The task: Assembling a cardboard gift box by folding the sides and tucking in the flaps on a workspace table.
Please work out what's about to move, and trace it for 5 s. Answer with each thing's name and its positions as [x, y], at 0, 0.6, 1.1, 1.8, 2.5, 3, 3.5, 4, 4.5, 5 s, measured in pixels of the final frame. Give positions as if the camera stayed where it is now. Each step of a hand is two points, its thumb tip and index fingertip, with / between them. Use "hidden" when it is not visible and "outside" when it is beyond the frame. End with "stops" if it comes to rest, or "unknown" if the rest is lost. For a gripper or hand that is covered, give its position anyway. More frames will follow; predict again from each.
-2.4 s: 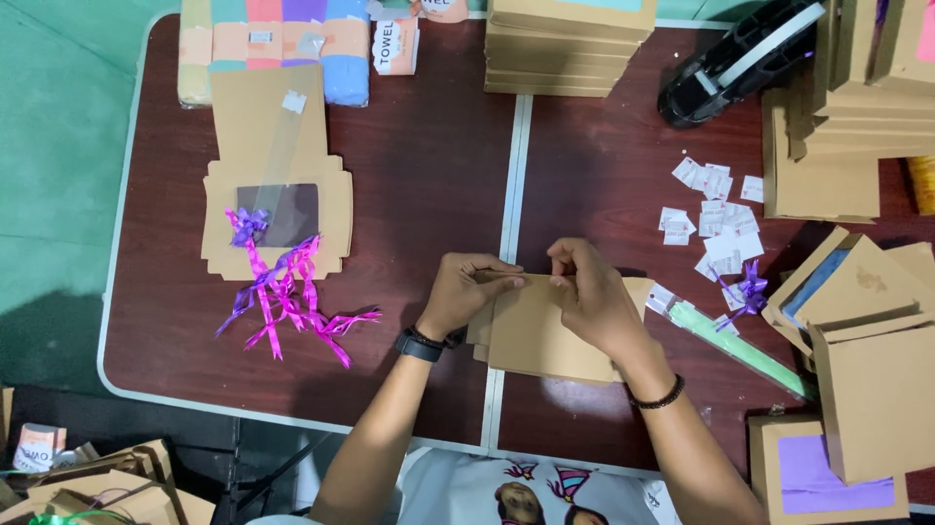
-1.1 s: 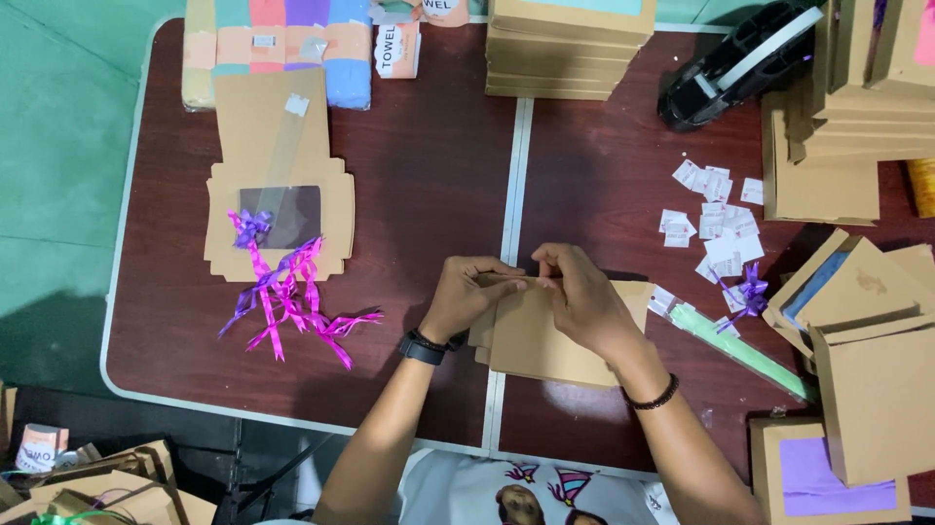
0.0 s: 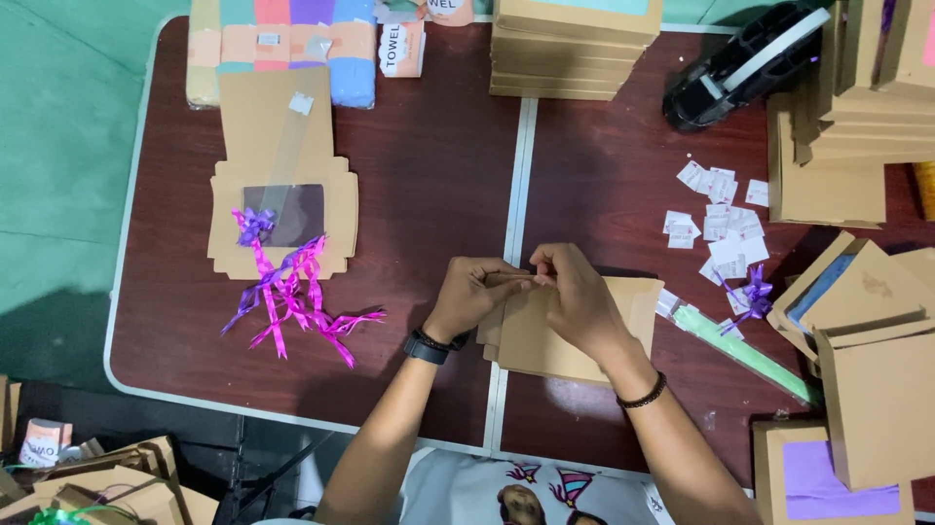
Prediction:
right hand: [549, 276]/[534, 262] [542, 274]/[527, 269] [540, 275]/[522, 260] [521, 273]/[507, 259] [535, 276]/[530, 266] [546, 278]/[544, 271] [547, 279]/[541, 273] [560, 279]/[551, 275] stops

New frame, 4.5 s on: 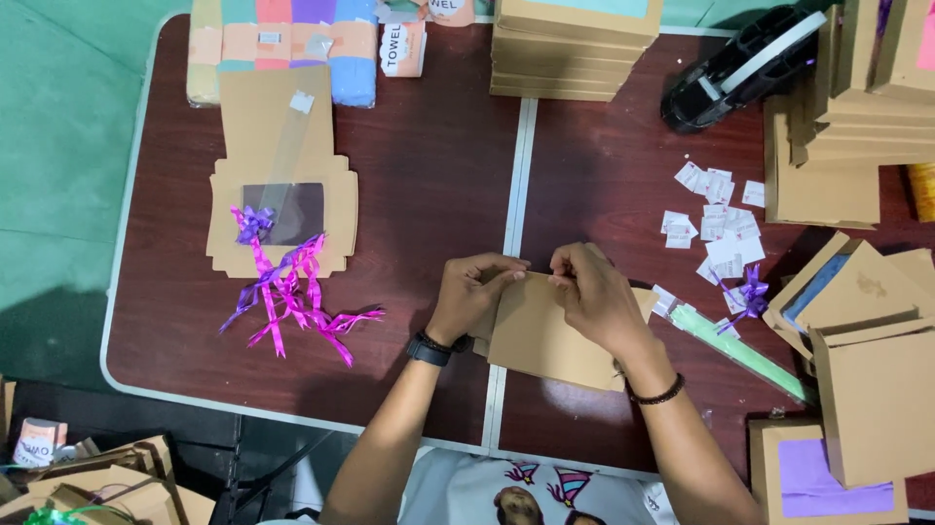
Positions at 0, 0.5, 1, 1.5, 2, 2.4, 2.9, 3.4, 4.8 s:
flat folded brown cardboard box blank: [561, 330] [562, 330] [554, 331] [545, 329] [531, 324] [524, 326] [517, 326] [508, 325] [495, 319]
left hand: [521, 272]/[527, 268] [531, 276]/[539, 267] [524, 276]/[529, 267] [533, 278]/[537, 268] [531, 278]/[536, 271] [527, 281]/[535, 274] [532, 285]/[538, 278] [532, 285]/[538, 279] [539, 289]/[544, 284]
right hand: [565, 279]/[555, 272] [563, 283]/[551, 278] [563, 282]/[558, 270] [560, 283]/[550, 269] [557, 284]/[550, 254] [562, 288]/[558, 253] [565, 290]/[564, 258] stops

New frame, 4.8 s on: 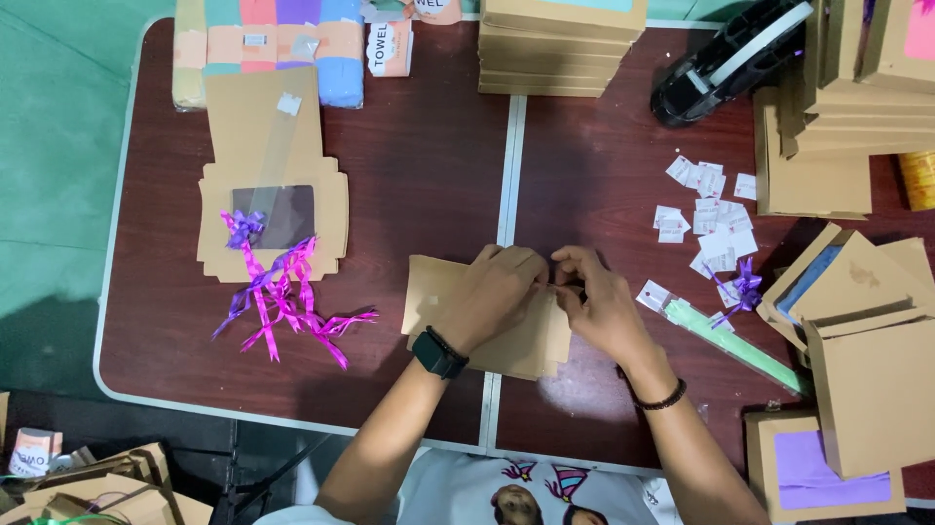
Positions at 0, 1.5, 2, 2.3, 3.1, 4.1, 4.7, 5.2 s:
flat folded brown cardboard box blank: [489, 318] [517, 328] [524, 328] [528, 331] [561, 333] [566, 332] [560, 331] [555, 332]
left hand: [533, 287]/[538, 282] [521, 284]/[523, 278] [523, 284]/[525, 277] [525, 288]/[526, 280] [497, 294]/[499, 286] [496, 292]/[494, 286] [507, 291]/[506, 283] [509, 292]/[510, 288]
right hand: [560, 291]/[558, 256] [572, 292]/[566, 256] [563, 288]/[559, 263] [559, 288]/[552, 273] [589, 285]/[585, 277] [596, 284]/[594, 280] [592, 287]/[588, 280] [592, 286]/[584, 280]

